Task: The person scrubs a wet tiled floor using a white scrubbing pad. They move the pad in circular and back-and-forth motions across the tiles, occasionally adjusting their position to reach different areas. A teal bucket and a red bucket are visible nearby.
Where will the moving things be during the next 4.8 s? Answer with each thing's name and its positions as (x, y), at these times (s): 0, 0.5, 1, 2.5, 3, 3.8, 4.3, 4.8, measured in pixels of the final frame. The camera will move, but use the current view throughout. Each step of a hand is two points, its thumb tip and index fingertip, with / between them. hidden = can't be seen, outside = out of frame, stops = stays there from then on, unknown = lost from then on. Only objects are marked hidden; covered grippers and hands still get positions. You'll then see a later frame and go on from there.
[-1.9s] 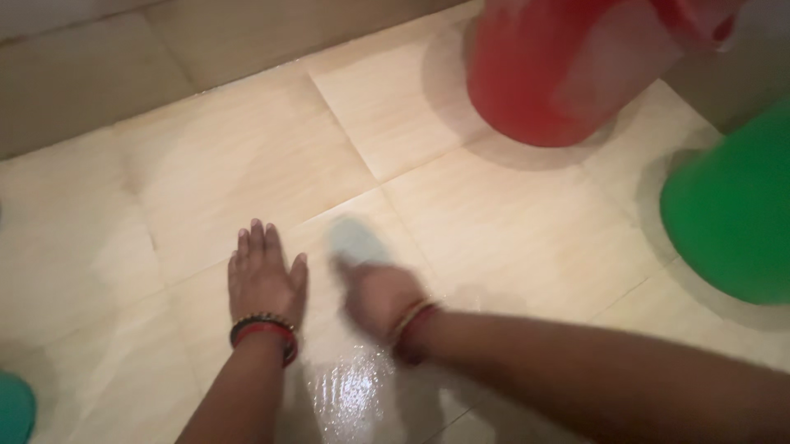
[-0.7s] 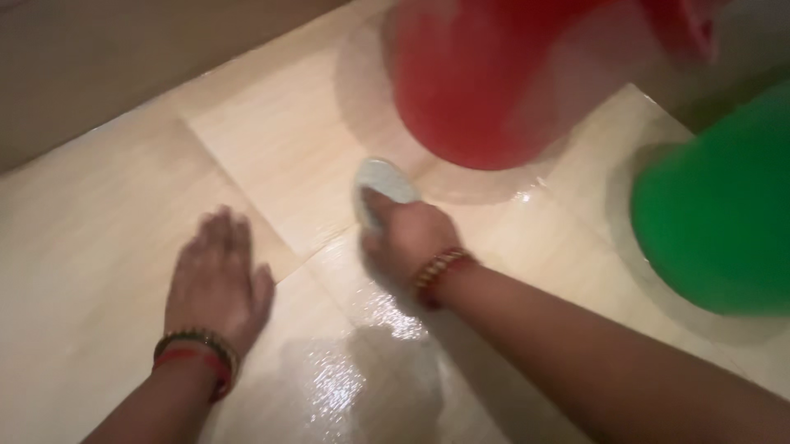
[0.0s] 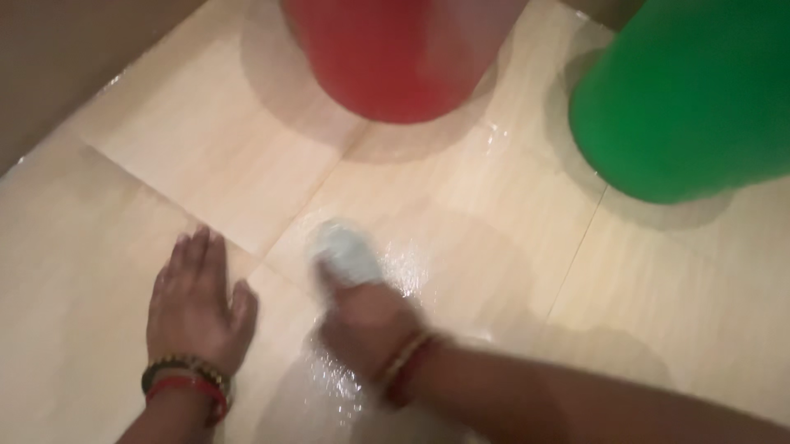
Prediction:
white scrubbing pad: (347, 259) (477, 257) (421, 322) (633, 236) (359, 438) (375, 375) (364, 271) outside
left hand: (240, 283)/(211, 236) (233, 306)/(216, 261) (355, 376)/(326, 329) (320, 405)/(283, 354) (324, 440)/(325, 390) (372, 421)/(354, 363) (351, 295)/(353, 250) outside/(427, 431)
right hand: (335, 330)/(327, 264) (468, 308)/(455, 260) (410, 387)/(398, 328) (608, 284)/(616, 234) outside (387, 420)/(378, 366) (364, 308)/(360, 251) outside/(431, 418)

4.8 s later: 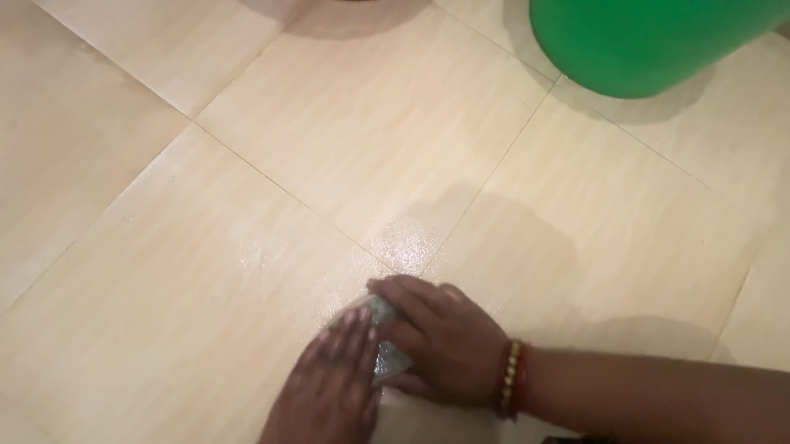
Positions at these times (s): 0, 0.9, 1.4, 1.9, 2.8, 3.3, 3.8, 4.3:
white scrubbing pad: (380, 339) (390, 311) (363, 96) (397, 325) (403, 311) (379, 109) (359, 286) (324, 168)
left hand: (381, 376)/(368, 321) (413, 376)/(384, 290) (386, 151)/(361, 73) (423, 401)/(396, 305) (434, 380)/(422, 283) (394, 172)/(383, 88) (390, 362)/(374, 295) (344, 211)/(326, 136)
right hand: (384, 373)/(372, 306) (401, 349)/(388, 287) (362, 130)/(364, 58) (414, 366)/(390, 297) (424, 338)/(405, 264) (379, 141)/(372, 56) (379, 314)/(362, 247) (332, 199)/(310, 116)

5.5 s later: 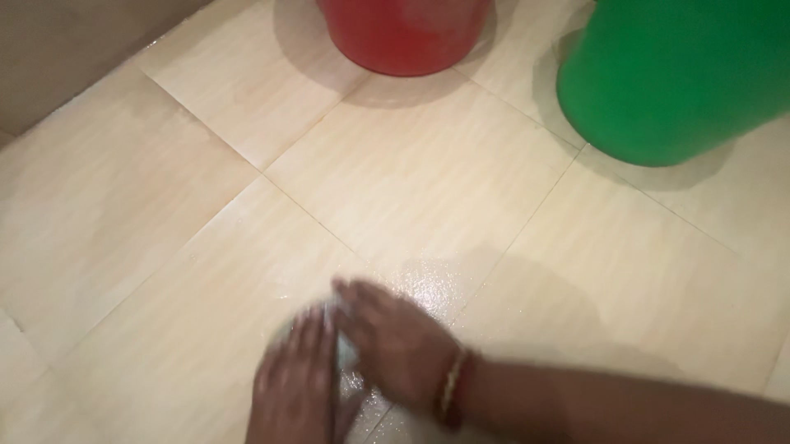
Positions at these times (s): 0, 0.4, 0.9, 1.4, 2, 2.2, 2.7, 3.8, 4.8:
white scrubbing pad: (333, 334) (310, 222) (316, 308) (303, 232) (293, 331) (291, 291) (287, 194) (198, 232) (177, 312)
left hand: (362, 380)/(325, 311) (329, 265)/(306, 202) (345, 360)/(307, 285) (310, 276)/(297, 218) (320, 380)/(291, 308) outside/(235, 402) (305, 241)/(282, 182) (201, 251)/(196, 216) (192, 342)/(181, 295)
right hand: (353, 368)/(336, 305) (319, 246)/(310, 196) (341, 338)/(322, 284) (316, 255)/(305, 209) (322, 366)/(302, 311) outside (304, 218)/(303, 180) (205, 264)/(216, 225) (190, 347)/(189, 289)

